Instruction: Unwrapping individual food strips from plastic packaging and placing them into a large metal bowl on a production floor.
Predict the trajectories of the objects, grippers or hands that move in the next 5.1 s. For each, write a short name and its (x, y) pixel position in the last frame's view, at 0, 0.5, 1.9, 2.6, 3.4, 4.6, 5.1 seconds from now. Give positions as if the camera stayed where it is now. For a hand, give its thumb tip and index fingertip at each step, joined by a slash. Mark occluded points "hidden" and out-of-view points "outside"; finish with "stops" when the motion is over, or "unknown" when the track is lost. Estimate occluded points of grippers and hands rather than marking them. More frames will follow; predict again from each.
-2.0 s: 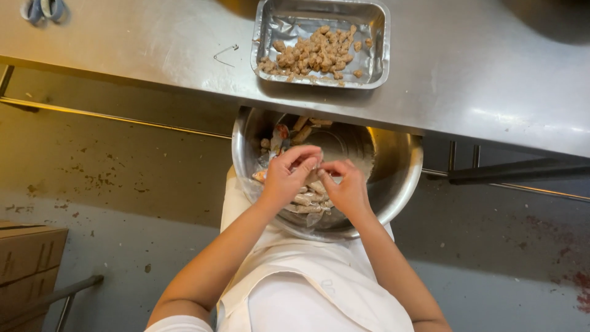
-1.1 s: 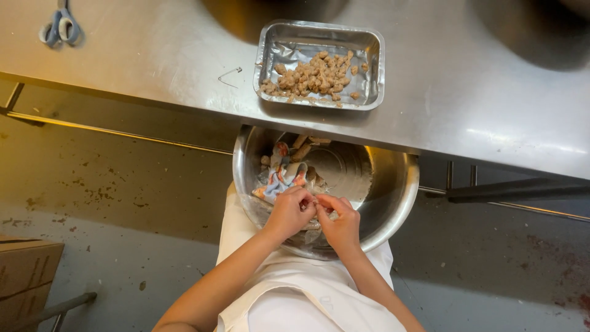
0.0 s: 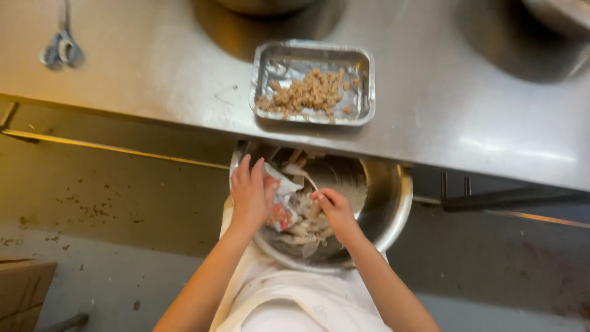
white cloth with orange print: (281, 198) (268, 201) (268, 201) (268, 201) (268, 201) (268, 201) (290, 206)
plastic-wrapped food strip: (314, 201) outside hidden hidden hidden hidden hidden
plastic-wrapped food strip: hidden hidden (327, 213) (322, 184) (310, 201) (320, 228) (292, 220)
left hand: (274, 186)/(261, 160) (283, 85)/(275, 32) (323, 211)/(320, 208) (289, 191)/(283, 153) (306, 213)/(308, 211) (292, 217)/(291, 213) (282, 194)/(290, 201)
right hand: (321, 197)/(312, 197) (303, 156)/(311, 151) (333, 211)/(331, 215) (331, 197)/(330, 201) (313, 212)/(309, 212) (321, 215)/(314, 215) (300, 225)/(294, 232)

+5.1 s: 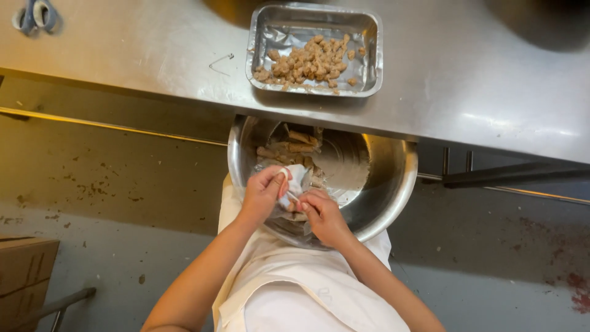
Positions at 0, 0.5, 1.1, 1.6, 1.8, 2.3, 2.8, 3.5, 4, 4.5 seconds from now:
white cloth with orange print: (292, 183) (311, 156) stops
plastic-wrapped food strip: hidden hidden (313, 165) (312, 185) (320, 191) (360, 175) (321, 164) (314, 173) (309, 192) (311, 203)
left hand: (283, 171)/(291, 178) (303, 95)/(302, 78) (313, 139)/(322, 156) (267, 134)/(270, 125) (313, 193)/(324, 173) (313, 128)/(317, 130) (293, 168)/(282, 132) (312, 183)/(313, 177) (306, 195)/(305, 191) (305, 177)/(307, 175)
right hand: (302, 202)/(296, 210) (322, 136)/(326, 143) (319, 164)/(312, 165) (319, 190)/(314, 199) (319, 185)/(314, 193) (378, 196)/(369, 204) (332, 177)/(330, 180) (314, 180)/(313, 176) (313, 193)/(317, 188) (314, 194)/(307, 196)

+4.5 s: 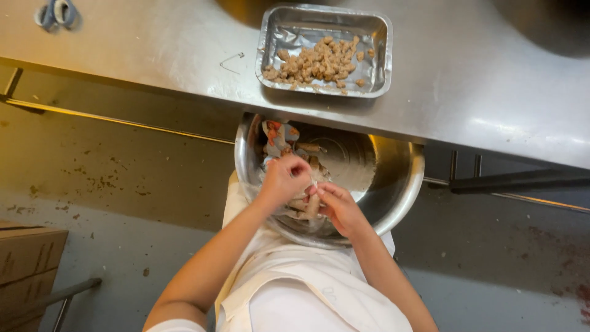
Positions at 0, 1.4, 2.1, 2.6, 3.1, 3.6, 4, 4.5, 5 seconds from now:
open safety pin: (230, 63) (230, 63) (230, 63) (230, 63) (230, 63) (230, 63) (230, 63) (230, 63) (273, 132)
plastic-wrapped food strip: hidden hidden (333, 174) (319, 162) (326, 185) (382, 182) (313, 161) (298, 192) (317, 174)
left hand: (309, 174)/(310, 172) (304, 122)/(312, 85) (310, 137)/(313, 130) (324, 153)/(330, 168) (321, 187)/(321, 181) (288, 80)/(292, 80) (322, 170)/(329, 168) (277, 117)/(281, 119) (261, 124)/(269, 123)
right hand: (317, 191)/(310, 193) (324, 176)/(322, 175) (337, 176)/(331, 184) (325, 183)/(318, 188) (328, 188)/(324, 192) (389, 196)/(378, 200) (321, 176)/(325, 180) (306, 182)/(305, 181) (333, 163)/(327, 164)

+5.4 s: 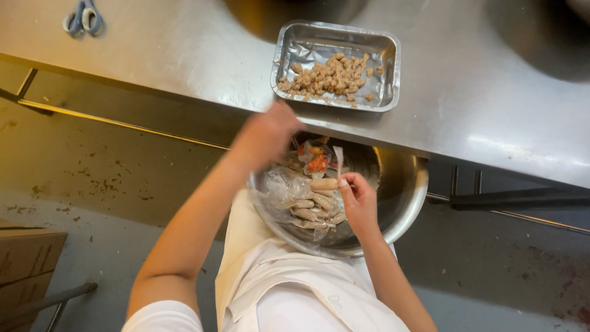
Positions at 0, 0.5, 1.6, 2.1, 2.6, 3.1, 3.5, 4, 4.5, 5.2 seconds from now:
white cloth with orange print: (315, 158) (315, 158) (315, 158) (315, 158) (352, 192) (349, 152) (337, 153) stops
open safety pin: (295, 143) (244, 78) stops
plastic-wrapped food strip: (326, 184) (339, 188) (331, 206) (330, 207) (364, 182) (373, 175) (323, 28) hidden hidden hidden
plastic-wrapped food strip: hidden hidden hidden hidden hidden hidden hidden (341, 194) (338, 187) (384, 180)
left hand: (286, 127)/(291, 129) (331, 181)/(334, 174) (327, 208)/(323, 206) (327, 206)/(324, 206) (354, 196)/(357, 167) (351, 160)/(346, 133) (315, 77)/(306, 13) (347, 159)/(348, 171) (340, 189)/(354, 176) (303, 87)/(304, 93)
right hand: (342, 182)/(338, 181) (349, 190)/(347, 187) (335, 209)/(337, 202) (330, 216)/(325, 212) (358, 190)/(355, 188) (381, 168)/(374, 162) (306, 205)/(304, 198) (343, 175)/(337, 172) (344, 186)/(336, 191) (393, 194)/(384, 201)

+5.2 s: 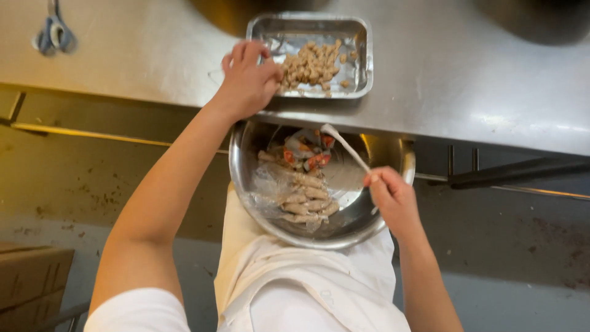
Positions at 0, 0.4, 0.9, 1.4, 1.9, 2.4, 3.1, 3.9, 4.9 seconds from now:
plastic-wrapped food strip: (363, 166) (300, 163) (317, 166) (318, 175) (336, 187) (346, 173) hidden hidden hidden
plastic-wrapped food strip: hidden hidden hidden hidden hidden hidden (312, 184) (316, 176) (362, 178)
left hand: (272, 79)/(275, 85) (302, 172)/(294, 136) (320, 162)/(322, 152) (317, 183)/(315, 181) (333, 187)/(333, 185) (344, 175)/(343, 148) (301, 161)/(303, 149) (319, 137)/(328, 141) (345, 168)/(345, 165)
right hand: (373, 179)/(365, 187) (315, 169)/(316, 172) (318, 172)/(319, 165) (326, 180)/(326, 172) (335, 193)/(333, 189) (347, 167)/(341, 172) (316, 169)/(308, 169) (316, 155)/(310, 158) (368, 187)/(363, 193)

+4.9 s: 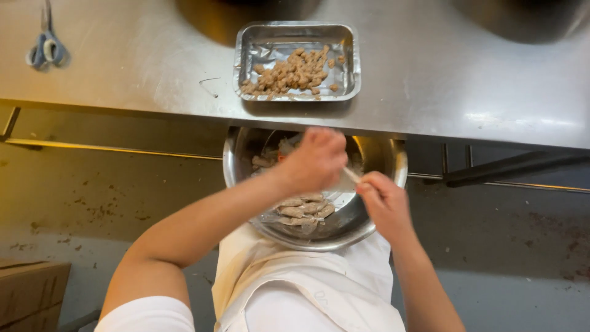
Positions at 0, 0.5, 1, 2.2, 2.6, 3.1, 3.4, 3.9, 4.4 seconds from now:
white cloth with orange print: (286, 149) (286, 149) (286, 149) (286, 149) (369, 157) (373, 154) (323, 155) stops
plastic-wrapped food strip: (354, 177) (339, 159) (320, 169) (349, 192) (365, 184) (378, 163) (339, 150) hidden hidden
plastic-wrapped food strip: hidden hidden hidden hidden hidden hidden hidden (296, 171) (313, 191)
left hand: (337, 168)/(337, 164) (327, 168)/(319, 131) (321, 158)/(325, 159) (345, 172)/(348, 172) (359, 170)/(361, 158) (368, 150)/(369, 149) (318, 159)/(327, 153) (292, 183)/(288, 167) (304, 140)/(314, 158)
right hand: (360, 185)/(356, 191) (351, 171)/(350, 176) (320, 173)/(321, 166) (347, 183)/(341, 183) (370, 172)/(365, 172) (382, 168)/(376, 169) (349, 153)/(348, 149) (302, 169)/(300, 165) (319, 172)/(312, 178)

